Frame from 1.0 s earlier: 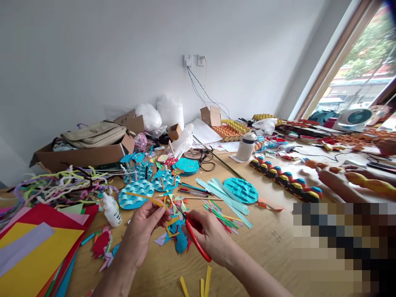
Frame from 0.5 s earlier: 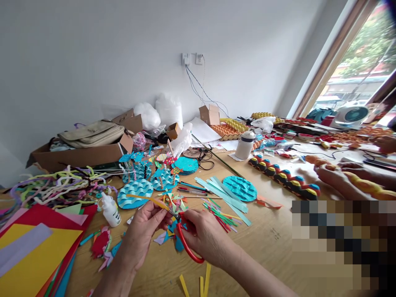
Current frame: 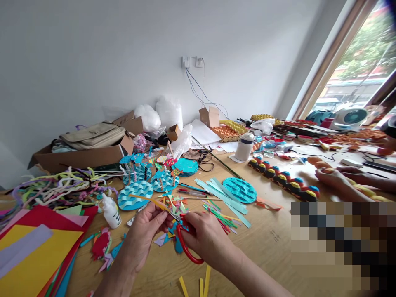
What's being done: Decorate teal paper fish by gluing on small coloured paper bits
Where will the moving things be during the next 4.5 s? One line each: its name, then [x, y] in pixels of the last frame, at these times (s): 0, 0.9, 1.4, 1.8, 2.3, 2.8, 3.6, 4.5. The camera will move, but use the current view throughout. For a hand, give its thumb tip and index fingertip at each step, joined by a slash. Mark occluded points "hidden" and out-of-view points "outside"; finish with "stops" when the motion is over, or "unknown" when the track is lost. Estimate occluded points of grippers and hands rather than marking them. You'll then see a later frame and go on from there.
red-handled scissors: [184, 235] [183, 238] [186, 238] [184, 238] [186, 238] [191, 220] [192, 229] [190, 242]
yellow paper strip: [153, 200] [154, 204] [155, 206] [156, 206] [165, 214] [161, 209] [154, 209] [158, 212]
left hand: [171, 211]/[170, 212] [170, 212]/[170, 211] [171, 214]/[170, 213] [173, 216]/[173, 215] [175, 219]/[175, 218] [177, 218]/[176, 220] [171, 218]/[169, 222] [174, 219]/[173, 220]
right hand: [182, 230]/[187, 233] [181, 230]/[186, 233] [182, 230]/[188, 235] [182, 232]/[186, 234] [183, 232]/[188, 235] [177, 226]/[185, 221] [181, 224]/[189, 227] [183, 236]/[192, 242]

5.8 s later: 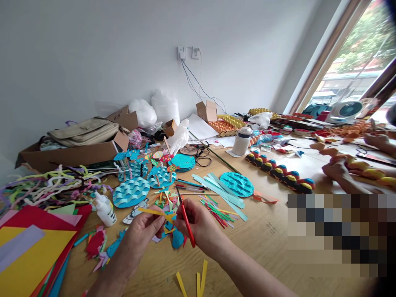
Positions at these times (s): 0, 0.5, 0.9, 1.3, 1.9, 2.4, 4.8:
red-handled scissors: [186, 219] [191, 237] [191, 237] [188, 238] [185, 236] [186, 236] [251, 268]
yellow paper strip: [156, 213] [148, 216] [148, 217] [150, 219] [151, 220] [153, 220] outside
left hand: [170, 215]/[167, 223] [164, 217]/[163, 220] [162, 216]/[163, 221] [164, 218]/[166, 222] [165, 219]/[167, 225] [166, 220]/[169, 224] outside
right hand: [176, 223]/[182, 220] [181, 236]/[194, 238] [183, 234]/[193, 236] [182, 232]/[190, 234] [180, 233]/[186, 233] [180, 233]/[187, 232] [227, 286]/[223, 278]

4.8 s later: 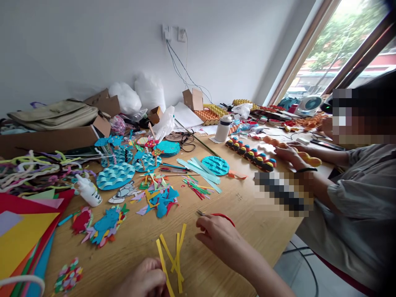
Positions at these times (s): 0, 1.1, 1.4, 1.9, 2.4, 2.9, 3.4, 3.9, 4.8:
red-handled scissors: [217, 219] [216, 222] [216, 222] [216, 222] [216, 222] [216, 222] [213, 224] [183, 202] [164, 191]
yellow paper strip: [163, 266] [177, 245] stops
yellow paper strip: [178, 263] [178, 263] [178, 263] [178, 263] [164, 241] [148, 220] [143, 212] [141, 196] [145, 179]
left hand: [167, 278]/[166, 280] [150, 245]/[163, 233] [161, 236]/[164, 242] [145, 218]/[150, 218] [153, 225]/[157, 224] [155, 213]/[149, 221] [144, 200]/[141, 203] [142, 210]/[151, 200] [143, 202]/[148, 188]
right hand: [200, 237]/[197, 233] [175, 237]/[169, 233] [170, 232]/[167, 231] [163, 243]/[159, 238] [164, 221]/[163, 223] [177, 209]/[177, 211] [217, 225]/[218, 229] [170, 208]/[174, 210] [151, 197]/[160, 193]

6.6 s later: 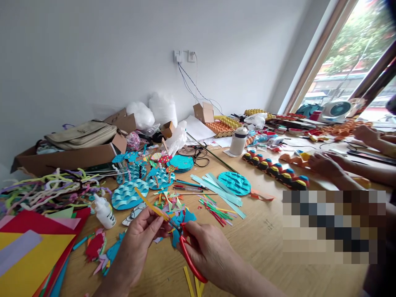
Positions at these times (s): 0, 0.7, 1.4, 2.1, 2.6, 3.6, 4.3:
red-handled scissors: [187, 252] [184, 251] [183, 246] [182, 245] [183, 246] [183, 245] [193, 242]
yellow paper strip: [152, 206] [153, 208] [152, 208] [153, 210] [155, 212] [155, 213] [167, 212]
left hand: [167, 216]/[167, 216] [170, 218]/[170, 218] [168, 217]/[168, 216] [168, 220]/[169, 219] [171, 224]/[171, 223] [173, 227]/[172, 227] [174, 230]/[171, 236]
right hand: [183, 241]/[188, 246] [179, 241]/[187, 247] [181, 239]/[186, 245] [181, 240]/[187, 245] [182, 241]/[187, 245] [181, 243]/[186, 246] [190, 236]/[195, 245]

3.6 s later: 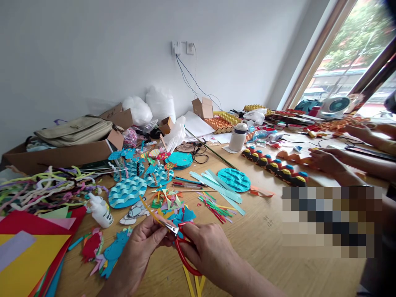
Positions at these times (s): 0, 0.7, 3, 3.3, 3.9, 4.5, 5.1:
red-handled scissors: [183, 246] [193, 242] [170, 204] [201, 237] [203, 262] [225, 226] [181, 222]
yellow paper strip: [153, 213] [166, 211] [200, 277] stops
yellow paper strip: [202, 285] [202, 285] [202, 285] [202, 285] [202, 285] [211, 241] [159, 227]
left hand: [173, 227]/[171, 227] [173, 230]/[171, 237] outside outside outside outside [172, 230]/[172, 228]
right hand: [181, 243]/[186, 245] [190, 235]/[195, 244] [173, 209]/[170, 204] [207, 241]/[199, 236] [211, 266]/[203, 261] [228, 227]/[220, 228] [170, 242]/[173, 226]

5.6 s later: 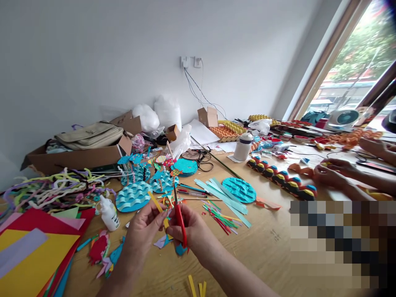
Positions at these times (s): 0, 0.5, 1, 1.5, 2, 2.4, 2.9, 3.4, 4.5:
red-handled scissors: [179, 219] [175, 221] [180, 219] [180, 218] [177, 223] [181, 219] [180, 219] [185, 217] [181, 256]
left hand: [171, 209]/[166, 211] [167, 210]/[162, 212] [171, 216]/[166, 225] [161, 213]/[164, 216] [167, 214]/[164, 223] [167, 214]/[168, 221] [172, 219]/[169, 224] [170, 216]/[169, 226] [166, 214]/[167, 217]
right hand: [162, 232]/[171, 218] [159, 232]/[167, 221] [162, 229]/[173, 217] [164, 226]/[175, 217] [162, 232]/[172, 222] [166, 225]/[175, 217] [171, 224]/[174, 221] [170, 222]/[177, 214] [171, 242]/[177, 254]

